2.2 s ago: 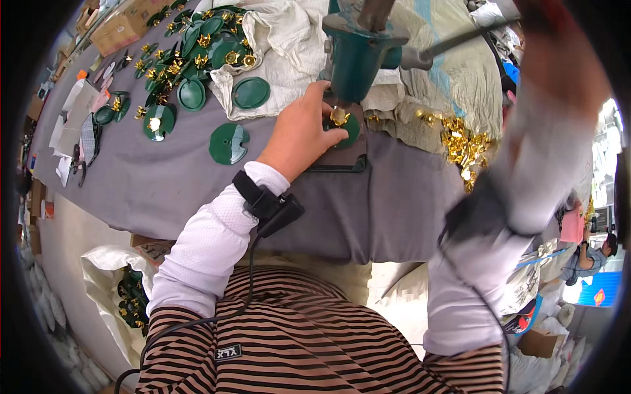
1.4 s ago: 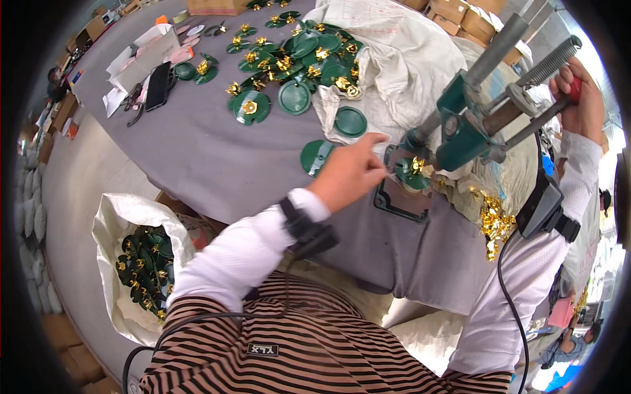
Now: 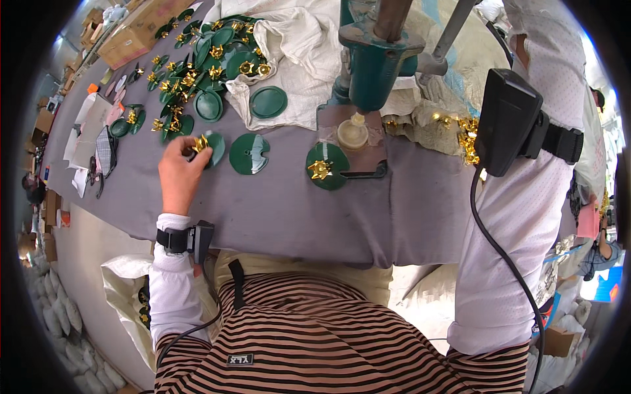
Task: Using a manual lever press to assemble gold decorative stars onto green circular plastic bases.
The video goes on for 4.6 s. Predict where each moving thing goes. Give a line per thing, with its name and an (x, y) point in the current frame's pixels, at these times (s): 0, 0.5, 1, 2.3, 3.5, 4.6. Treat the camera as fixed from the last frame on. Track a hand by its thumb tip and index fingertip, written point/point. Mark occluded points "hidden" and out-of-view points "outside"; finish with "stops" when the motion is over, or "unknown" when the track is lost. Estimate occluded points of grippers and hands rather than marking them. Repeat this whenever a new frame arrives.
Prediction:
metal press lever with red knob: hidden hidden (470, 32) (457, 8) (462, 13) (482, 23)
green disc with gold star: (207, 149) (210, 160) (210, 160) (210, 160) (141, 258) hidden
green disc with gold star: (326, 165) (333, 139) (357, 133) (361, 128) (147, 268) hidden
green disc with gold star: hidden hidden (164, 127) (164, 127) (164, 127) (161, 103)
left hand: (209, 151)/(198, 141) (327, 152)/(324, 126) (353, 141)/(350, 114) (350, 128)/(337, 99) (141, 248)/(142, 246) (167, 103)/(165, 91)

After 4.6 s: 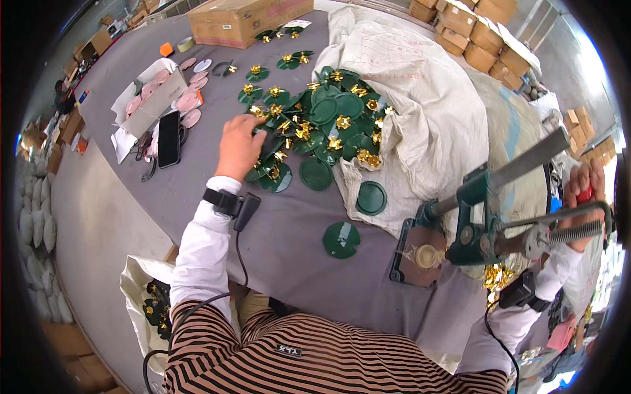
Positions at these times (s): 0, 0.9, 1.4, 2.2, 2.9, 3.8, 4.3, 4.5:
metal press lever with red knob: (547, 218) (539, 211) (486, 290) (547, 195) (534, 197) (504, 290) (543, 231) (537, 189)
green disc with gold star: (262, 136) (428, 256) (427, 258) (332, 239) (325, 241) stops
green disc with gold star: (315, 173) (315, 173) (315, 173) (315, 173) (317, 211) (426, 257) (430, 256) (375, 260)
left hand: (264, 136)/(265, 120) (423, 259)/(432, 218) (421, 262)/(432, 219) (327, 236)/(333, 206) (307, 215)/(313, 202) (419, 265)/(428, 227) (432, 260)/(434, 236) (383, 254)/(381, 232)
right hand: (595, 176)/(589, 156) (588, 152)/(582, 139) (459, 347)/(450, 346) (588, 154)/(577, 128) (587, 147)/(580, 126) (498, 360)/(484, 360) (608, 212)/(601, 185) (589, 143)/(580, 125)

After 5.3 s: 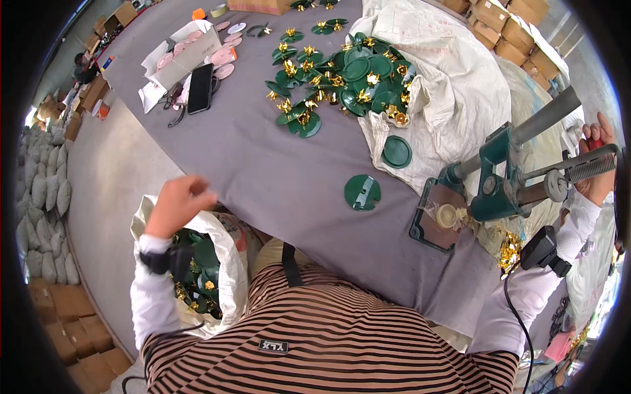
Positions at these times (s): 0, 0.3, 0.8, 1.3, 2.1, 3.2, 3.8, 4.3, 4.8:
metal press lever with red knob: (557, 167) (561, 169) (564, 168) (555, 239) (557, 160) (551, 181) (504, 251) (557, 152) (557, 155)
green disc with gold star: (289, 113) (281, 108) (434, 213) (448, 218) (448, 218) (316, 185) (316, 185) (316, 185) (303, 192)
green disc with gold star: (307, 124) (307, 124) (307, 124) (307, 124) (307, 124) (450, 220) (451, 219) (449, 215) (311, 185)
left hand: (215, 197)/(207, 184) (287, 110)/(275, 103) (430, 217)/(439, 190) (445, 220)/(454, 188) (442, 218)/(452, 189) (450, 225)/(457, 183) (443, 229)/(451, 178) (449, 218)/(448, 186) (314, 184)/(304, 177)
right hand: (594, 133)/(594, 111) (602, 134)/(596, 111) (608, 123)/(600, 110) (596, 277)/(588, 267) (601, 120)/(591, 102) (599, 118)/(595, 105) (469, 311)/(467, 308) (597, 110)/(591, 94) (599, 114)/(590, 96)

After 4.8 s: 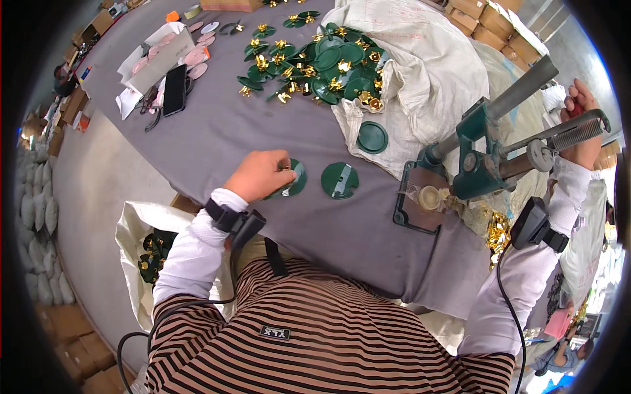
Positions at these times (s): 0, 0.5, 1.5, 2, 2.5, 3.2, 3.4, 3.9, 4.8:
metal press lever with red knob: (542, 136) (546, 151) (538, 155) (534, 229) (547, 196) (550, 143) (549, 142) (534, 159) (542, 139)
green disc with gold star: (280, 94) (280, 94) (426, 202) (436, 203) (436, 203) (315, 162) stops
green disc with gold star: hidden (338, 87) (338, 87) (338, 87) (338, 87) (334, 86) (364, 108) (432, 198) (424, 198)
left hand: (294, 174)/(285, 168) (199, 155)/(202, 139) (420, 206)/(423, 189) (427, 206)/(432, 181) (432, 207)/(440, 177) (337, 92)/(332, 75) (358, 113)/(352, 89) (422, 201)/(429, 168) (427, 201)/(425, 170)
right hand: (584, 94)/(574, 78) (588, 111)/(583, 92) (580, 91)/(574, 83) (543, 296)/(540, 293) (610, 212)/(606, 186) (585, 103)/(575, 86) (586, 104)/(578, 88) (590, 106)/(584, 91) (593, 114)/(586, 95)

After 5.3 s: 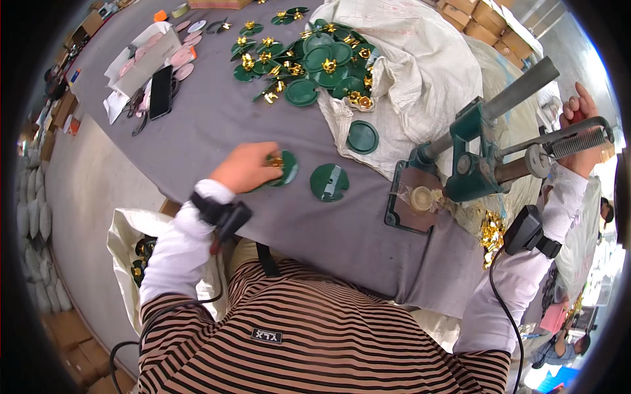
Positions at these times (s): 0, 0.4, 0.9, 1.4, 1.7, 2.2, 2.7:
metal press lever with red knob: (542, 141) (541, 146) (539, 147) (533, 161) (544, 211) (529, 219) (541, 148)
green disc with gold star: (268, 94) (268, 94) (277, 102) (431, 205) (430, 205) (425, 203) (318, 174)
left hand: (278, 171)/(275, 155) (177, 204)/(177, 180) (275, 111)/(273, 95) (421, 208)/(422, 191) (421, 209)/(419, 190) (422, 208)/(419, 189) (314, 180)/(313, 164)
right hand: (580, 98)/(574, 80) (587, 107)/(580, 89) (589, 111)/(581, 90) (583, 95)/(579, 85) (594, 244)/(600, 201) (570, 278)/(550, 281) (584, 104)/(574, 86)

